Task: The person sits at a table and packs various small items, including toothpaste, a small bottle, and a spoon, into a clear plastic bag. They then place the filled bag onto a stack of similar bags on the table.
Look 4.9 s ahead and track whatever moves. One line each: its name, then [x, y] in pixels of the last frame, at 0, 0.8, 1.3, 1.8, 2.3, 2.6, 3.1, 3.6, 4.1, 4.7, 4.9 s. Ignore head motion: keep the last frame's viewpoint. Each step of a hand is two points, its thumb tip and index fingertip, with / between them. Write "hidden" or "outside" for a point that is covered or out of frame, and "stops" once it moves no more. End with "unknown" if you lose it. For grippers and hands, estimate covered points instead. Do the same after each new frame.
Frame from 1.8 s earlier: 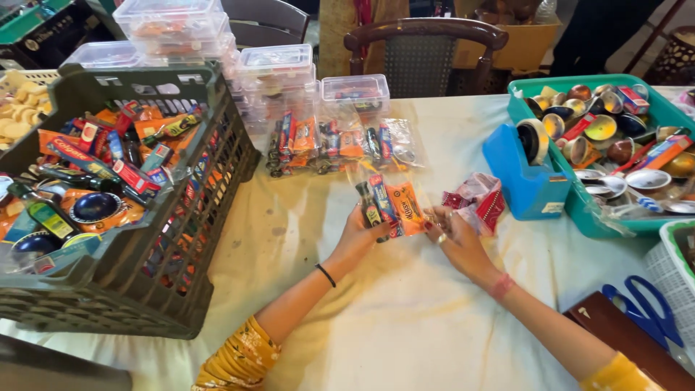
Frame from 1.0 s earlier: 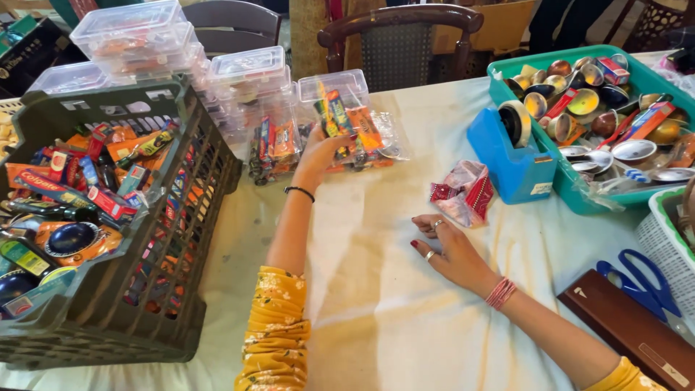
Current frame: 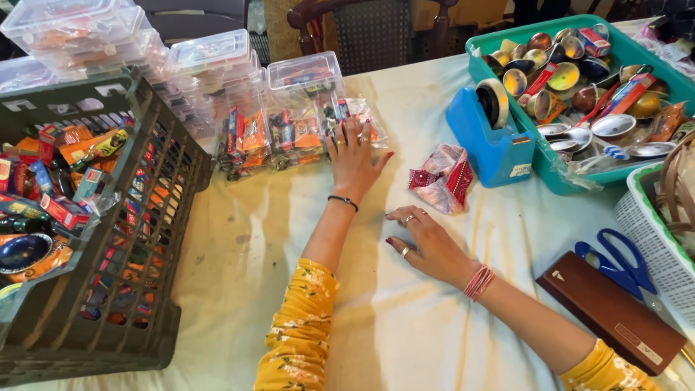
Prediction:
left hand: [390, 154]/[365, 122] [383, 153]/[380, 114] [372, 144]/[355, 120] [331, 161]/[308, 120] [321, 158]/[299, 124] [304, 158]/[294, 133] [259, 169]/[236, 137] [278, 169]/[266, 130] [222, 109]/[192, 72] [80, 183]/[59, 191] [80, 194]/[76, 198]
right hand: [393, 242]/[390, 219] [390, 246]/[388, 223] [389, 245]/[387, 224] [390, 245]/[388, 227] [388, 246]/[386, 227] [388, 247]/[386, 228] [389, 246]/[385, 226] [387, 247]/[382, 228] [395, 250]/[390, 230] [389, 252]/[385, 236] [389, 252]/[385, 237]

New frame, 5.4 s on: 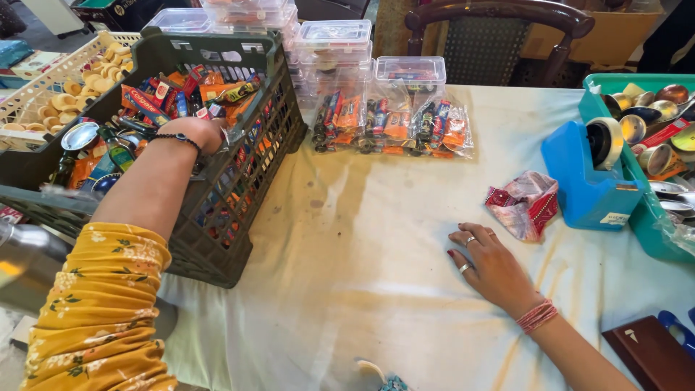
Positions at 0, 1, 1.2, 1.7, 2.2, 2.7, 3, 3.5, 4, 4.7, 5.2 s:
small green bottle: hidden hidden hidden [436, 230] [436, 230] [436, 230] [436, 230] [436, 230] [436, 230] [409, 208] [384, 205]
small red toothpaste box: hidden [306, 72] [449, 208] [453, 232] [451, 234] [451, 234] [451, 234] [451, 234] [451, 234] [424, 204] [397, 201]
small red and blue toothpaste box: hidden [291, 47] [434, 176] [434, 170] [186, 100] hidden hidden hidden [208, 159] stops
small dark bowl with silver inside: outside outside outside outside outside outside outside [616, 192] [544, 186] [462, 215] [462, 215]
left hand: [211, 144]/[224, 123] [325, 129]/[318, 72] [452, 218]/[451, 193] [422, 201]/[436, 189] [230, 126]/[204, 114] [249, 145]/[219, 149] [254, 148]/[224, 152] [257, 152]/[226, 148] [428, 214]/[413, 152] [434, 250]/[433, 224] [454, 239]/[451, 197]
right hand: [454, 254]/[453, 239] [459, 257]/[458, 239] [457, 258]/[464, 225] [457, 258]/[464, 220] [456, 259]/[458, 226] [465, 256]/[471, 217] [581, 187]/[607, 163] [686, 222]/[679, 202] [524, 192]/[545, 177] [505, 229]/[519, 205] [516, 225]/[553, 189]

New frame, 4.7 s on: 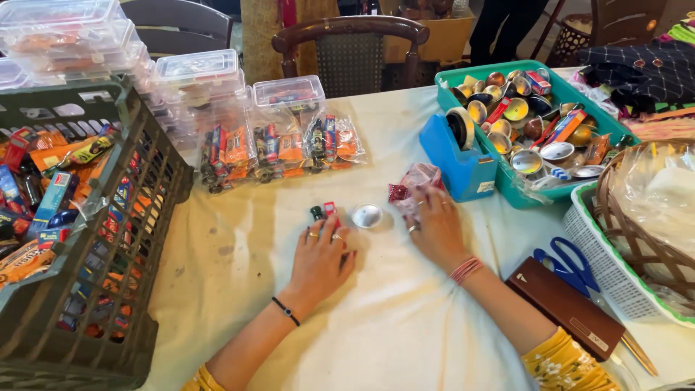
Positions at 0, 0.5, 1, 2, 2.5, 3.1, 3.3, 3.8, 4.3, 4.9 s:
small green bottle: [318, 223] [292, 226] stops
small red toothpaste box: [331, 215] [304, 219] stops
small dark bowl with silver inside: [367, 216] [367, 216] [375, 233] [372, 252] [364, 249] [347, 252] [349, 237] [353, 238] [349, 240] [348, 242]
red and white patterned cloth: [415, 188] [417, 189] [418, 192] [414, 193] [377, 232] [354, 243] [359, 234] [359, 231] [356, 235] [354, 230]
left hand: [353, 256]/[346, 231] [367, 240]/[355, 201] [375, 248]/[381, 230] [372, 269]/[372, 243] [365, 261]/[364, 239] [359, 260]/[349, 228] [356, 251]/[336, 222] [359, 255]/[347, 223] [357, 253]/[339, 215] [360, 260]/[352, 236]
right hand: [407, 217]/[412, 193] [415, 212]/[434, 174] [430, 207]/[429, 201] [422, 213]/[423, 191] [392, 250]/[372, 236] [366, 264]/[346, 252] [373, 253]/[359, 239] [378, 257]/[355, 233] [375, 263]/[354, 243] [366, 283]/[348, 244]

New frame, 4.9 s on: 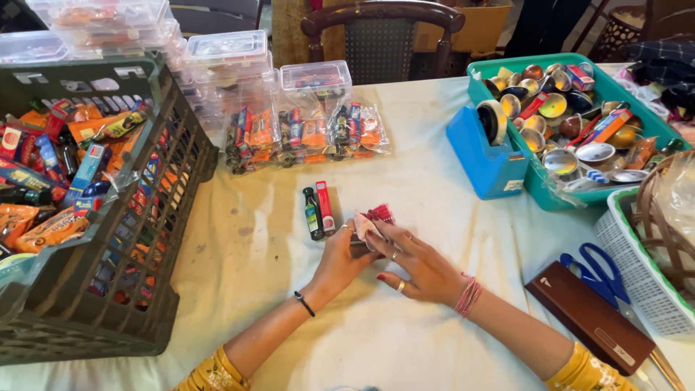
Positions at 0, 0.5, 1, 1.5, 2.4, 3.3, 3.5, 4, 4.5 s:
red and white patterned cloth: [375, 222] [385, 232] [384, 228] [378, 222] [382, 223] [388, 226] [383, 237] [379, 219] [391, 227]
left hand: [378, 252]/[371, 228] [381, 258]/[378, 223] [381, 253]/[371, 214] [375, 249]/[365, 222] [376, 250]/[368, 223] [380, 252]/[372, 226] [387, 266]/[378, 235] [382, 253]/[369, 224] [376, 251]/[369, 223]
right hand: [383, 275]/[368, 235] [385, 265]/[381, 224] [395, 257]/[380, 234] [380, 284]/[373, 231] [379, 283]/[373, 228] [401, 262]/[377, 238] [394, 255]/[385, 247] [386, 271]/[382, 227] [384, 276]/[370, 246]

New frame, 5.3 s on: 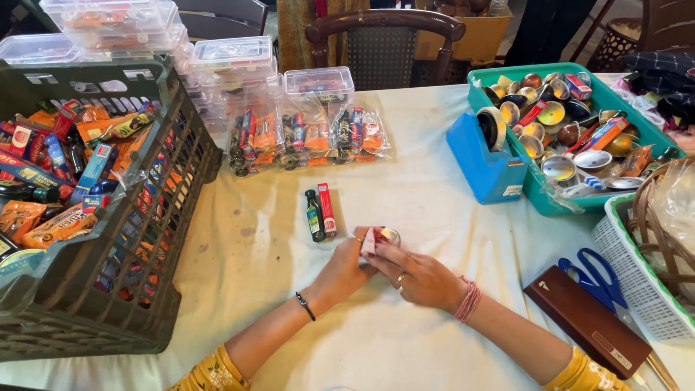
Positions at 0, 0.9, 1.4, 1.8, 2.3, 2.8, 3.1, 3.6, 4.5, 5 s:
red and white patterned cloth: [374, 241] [402, 237] [397, 245] [398, 250] [404, 252] [404, 255] [410, 253] [389, 238] [401, 255] [403, 245]
left hand: [382, 262]/[378, 229] [378, 251]/[377, 234] [377, 249]/[369, 232] [384, 258]/[383, 238] [383, 254]/[370, 209] [384, 266]/[380, 215] [391, 267]/[379, 217] [383, 255]/[374, 212] [387, 266]/[383, 224] [385, 259]/[377, 217]
right hand: [388, 271]/[374, 256] [400, 247]/[400, 227] [398, 254]/[398, 238] [397, 257]/[399, 242] [397, 257]/[398, 240] [398, 259]/[398, 240] [410, 257]/[402, 234] [401, 254]/[389, 231] [402, 250]/[394, 243] [409, 245]/[407, 233]

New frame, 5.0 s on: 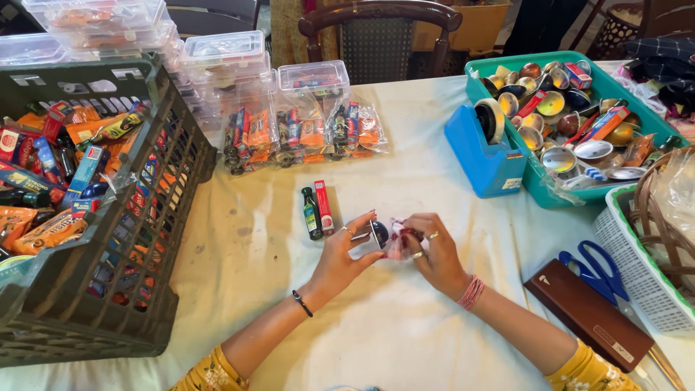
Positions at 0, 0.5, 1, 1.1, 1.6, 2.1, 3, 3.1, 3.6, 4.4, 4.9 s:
small dark bowl with silver inside: [378, 234] [373, 234] [372, 232] [379, 237] [370, 226] [365, 223] [383, 246] [379, 245] [388, 244] [381, 232] [377, 252]
red and white patterned cloth: [400, 240] [387, 238] [380, 228] [385, 226] [384, 240] [378, 240] [396, 250] [397, 252] [394, 242] [396, 240] [383, 257]
left hand: [382, 255]/[373, 211] [380, 254]/[369, 210] [375, 249]/[365, 206] [385, 259]/[377, 215] [366, 238]/[366, 209] [364, 233]/[366, 208] [381, 263]/[384, 224] [382, 263]/[384, 225] [381, 262]/[387, 230] [372, 245]/[379, 216] [379, 265]/[387, 238]
right hand: [406, 240]/[404, 227] [399, 251]/[380, 234] [400, 252]/[376, 226] [404, 249]/[380, 219] [401, 248]/[380, 219] [405, 260]/[375, 227] [405, 257]/[388, 235] [406, 258]/[393, 242] [395, 244]/[390, 236] [399, 238]/[399, 237] [393, 256]/[393, 241]

